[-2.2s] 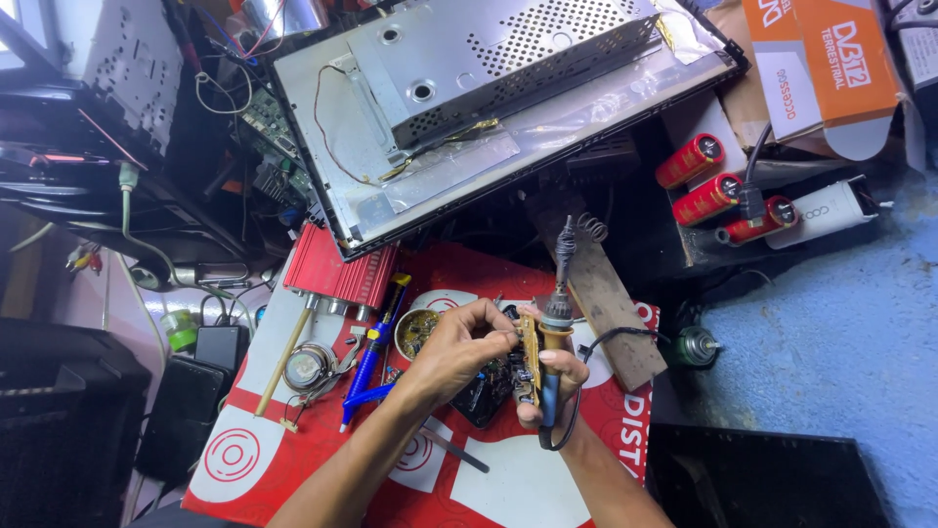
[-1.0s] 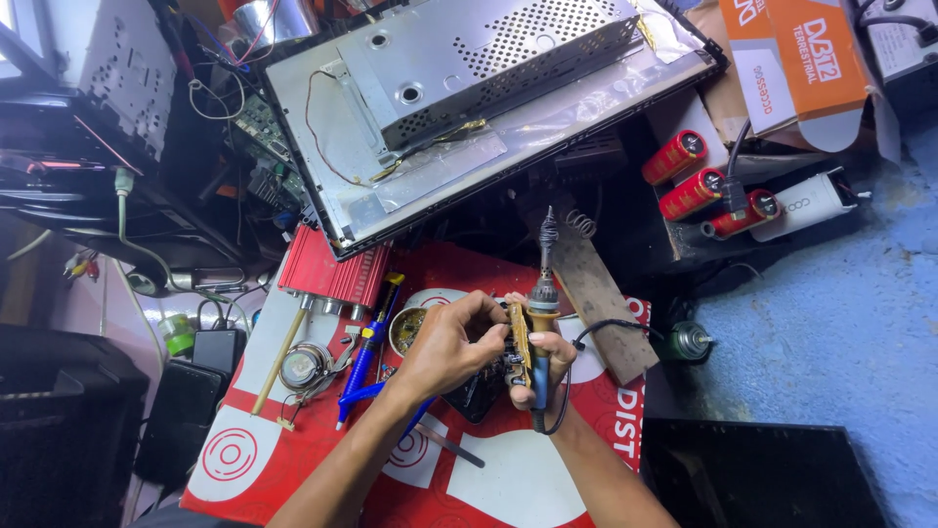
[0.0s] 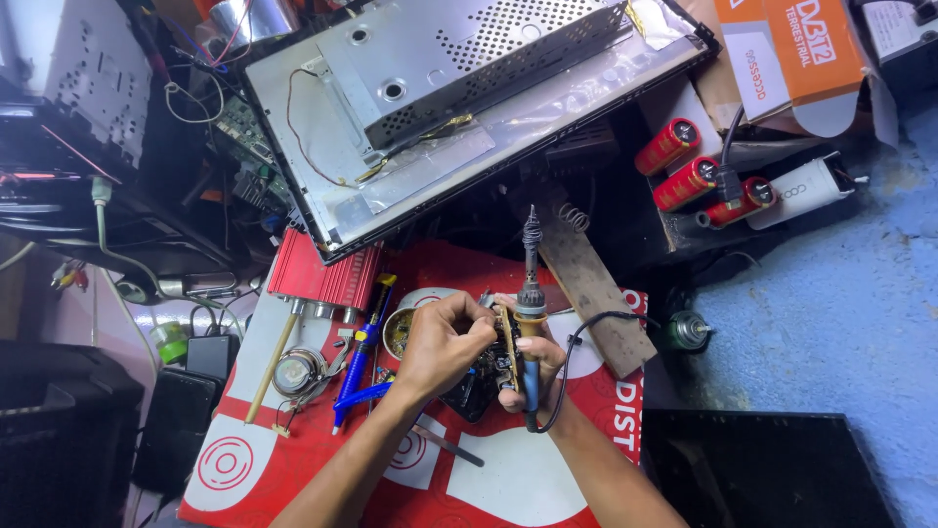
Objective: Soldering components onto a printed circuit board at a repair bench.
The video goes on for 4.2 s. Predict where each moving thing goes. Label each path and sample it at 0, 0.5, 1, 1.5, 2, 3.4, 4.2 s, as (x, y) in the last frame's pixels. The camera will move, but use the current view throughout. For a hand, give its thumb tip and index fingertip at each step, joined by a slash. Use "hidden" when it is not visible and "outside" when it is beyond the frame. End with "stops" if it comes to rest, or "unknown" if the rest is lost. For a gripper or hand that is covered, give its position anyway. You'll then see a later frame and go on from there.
soldering iron with blue handle: (531, 315) (551, 313) (546, 315) (536, 314) (555, 316) (556, 317) (545, 307)
left hand: (489, 322)/(491, 327) (493, 334)/(502, 328) (503, 334)/(504, 328) (500, 330)/(499, 332) (499, 326)/(506, 328) (507, 329)/(508, 323) (499, 317)/(500, 310)
right hand: (491, 403)/(520, 343) (498, 388)/(535, 339) (511, 413)/(530, 347) (507, 407)/(523, 349) (527, 411)/(540, 351) (528, 418)/(548, 352) (508, 365)/(540, 343)

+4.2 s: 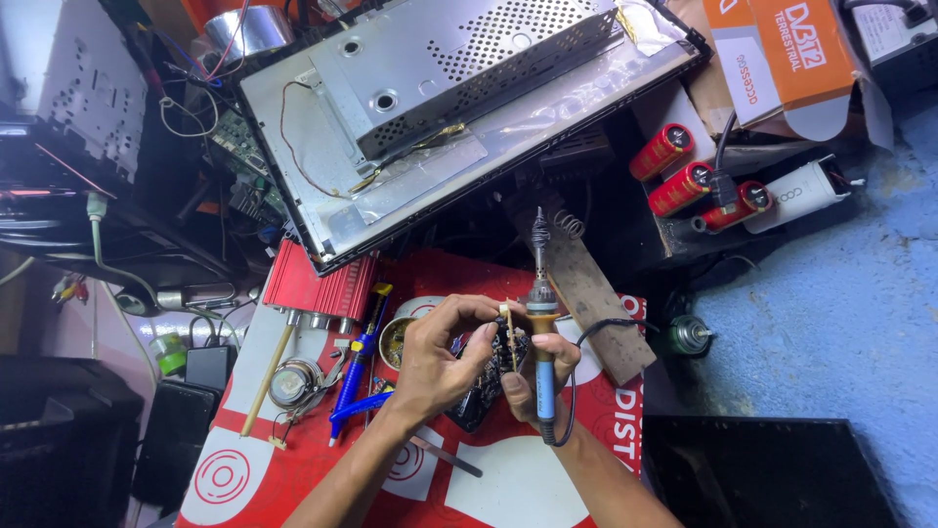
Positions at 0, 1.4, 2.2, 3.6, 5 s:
small green and tan circuit board: (510, 340) (523, 317) (506, 321) (480, 318) (456, 312)
left hand: (494, 325)/(495, 318) (499, 331)/(504, 299) (490, 323)/(495, 293) (454, 280)/(498, 296) (433, 271)/(465, 288)
right hand: (506, 372)/(538, 350) (533, 359)/(552, 348) (483, 363)/(529, 343) (463, 363)/(534, 328) (555, 348)/(554, 326)

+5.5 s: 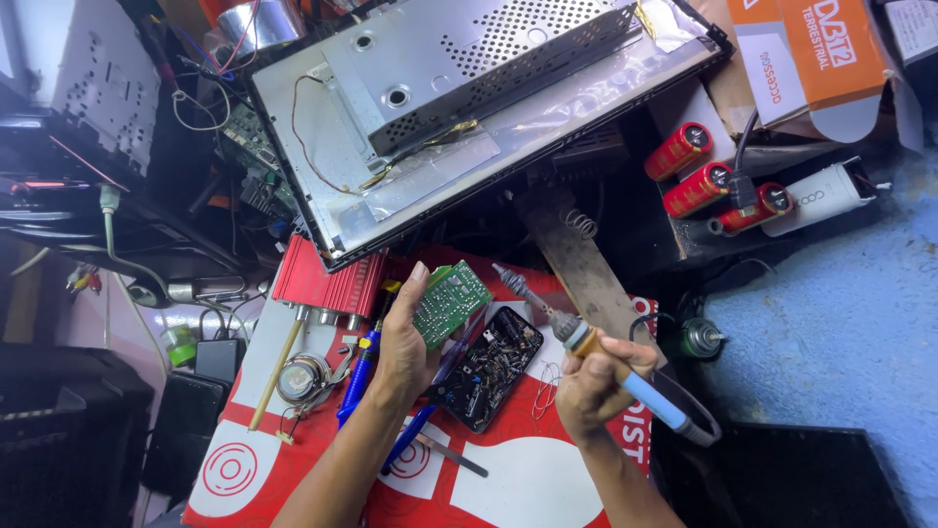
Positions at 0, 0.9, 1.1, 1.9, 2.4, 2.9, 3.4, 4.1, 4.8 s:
small green and tan circuit board: (450, 302) (442, 298) (438, 295) (431, 291) stops
soldering iron with blue handle: (579, 339) (549, 348) (542, 351) (515, 367) (514, 367) (521, 359) (515, 364) (513, 360) (518, 353)
left hand: (422, 264)/(455, 275) (421, 260)/(456, 273) (414, 258)/(449, 269) (404, 258)/(441, 260) (405, 259)/(440, 259) (412, 258)/(444, 260) (411, 257)/(443, 257) (408, 261)/(427, 249) (414, 265)/(433, 254)
right hand: (599, 358)/(603, 342) (566, 358)/(571, 351) (552, 364)/(564, 357) (517, 389)/(530, 382) (516, 389)/(528, 383) (529, 382)/(540, 375) (515, 388)/(528, 381) (515, 383)/(528, 376) (522, 378)/(536, 368)

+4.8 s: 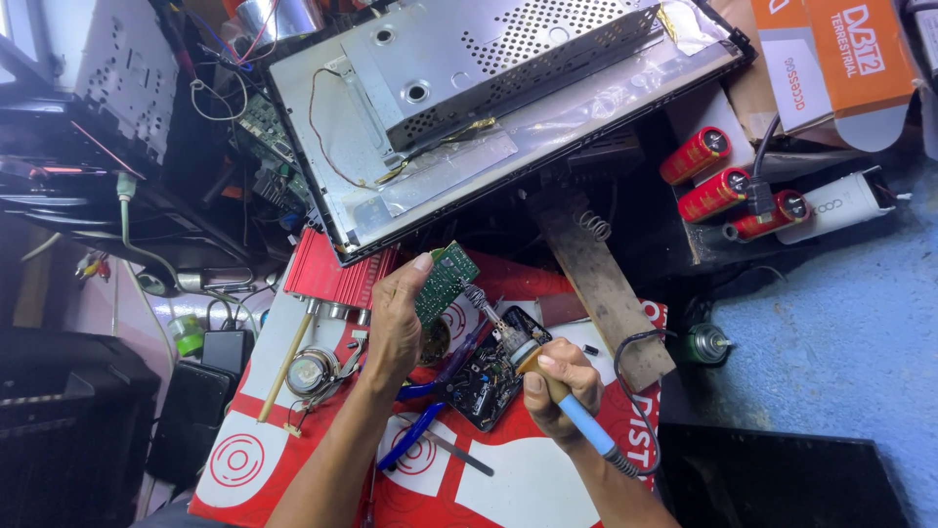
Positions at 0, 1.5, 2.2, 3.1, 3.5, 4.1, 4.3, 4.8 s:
soldering iron with blue handle: (528, 353) (551, 349) (534, 357) (532, 358) stops
right hand: (532, 379)/(546, 369) (565, 370)/(572, 362) (542, 383)/(551, 372) stops

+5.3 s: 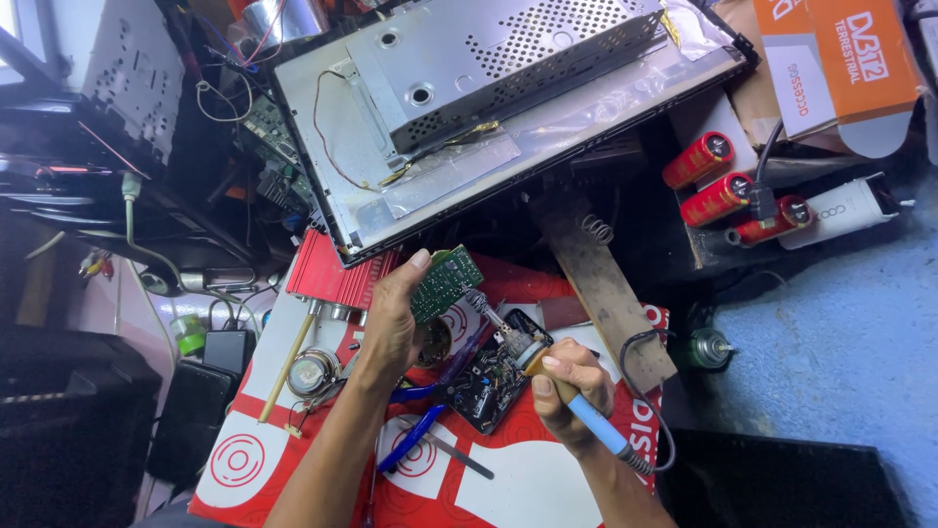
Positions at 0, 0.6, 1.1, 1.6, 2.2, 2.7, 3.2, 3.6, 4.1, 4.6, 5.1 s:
soldering iron with blue handle: (532, 356) (528, 357) (524, 358) (524, 362) (521, 364) (515, 365) (512, 359) (514, 357) (515, 356) (529, 349) (522, 348)
right hand: (542, 381)/(551, 372) (537, 380)/(547, 376) (530, 381)/(541, 376) (528, 384)/(540, 377) (523, 387)/(534, 381) (514, 387)/(526, 382) (511, 382)/(522, 376) (511, 380)/(524, 376) (510, 380)/(522, 376) (535, 371)/(548, 367) (525, 373)/(536, 366)

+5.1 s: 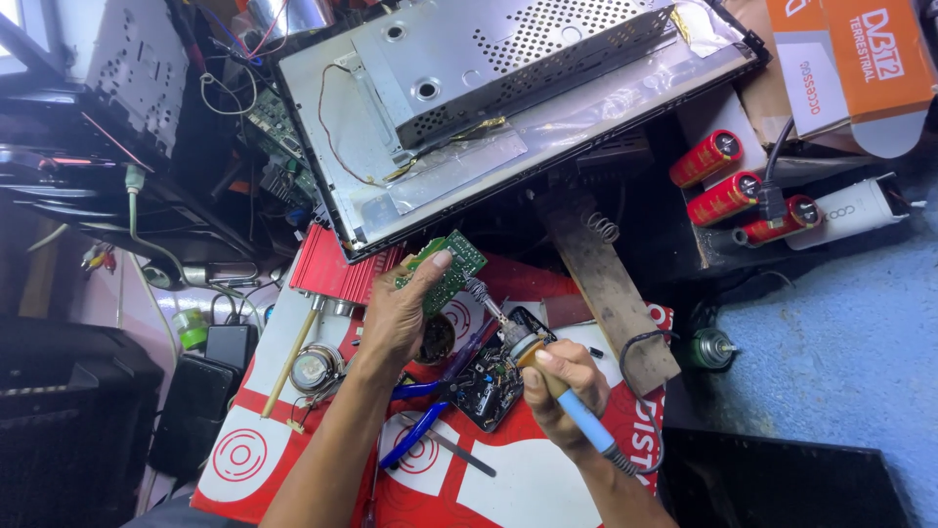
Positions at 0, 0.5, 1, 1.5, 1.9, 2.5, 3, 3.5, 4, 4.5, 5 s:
soldering iron with blue handle: (526, 348) (510, 356) (519, 353) (528, 351) (536, 345) (533, 348) (546, 339) stops
left hand: (445, 259)/(441, 251) (446, 257)/(442, 251) (447, 258)/(448, 250) (447, 259)/(445, 253) (449, 260)/(451, 254) (450, 261)/(455, 253) (450, 262)/(452, 258) (454, 265)/(455, 256) (456, 267)/(460, 264) (448, 260)/(451, 255) (458, 266)/(462, 259)
right hand: (528, 373)/(540, 367) (505, 380)/(517, 374) (517, 378)/(528, 370) (532, 375)/(543, 366) (543, 367)/(554, 359) (538, 373)/(549, 364) (561, 353)/(566, 343) (561, 353)/(565, 344) (567, 353)/(571, 343) stops

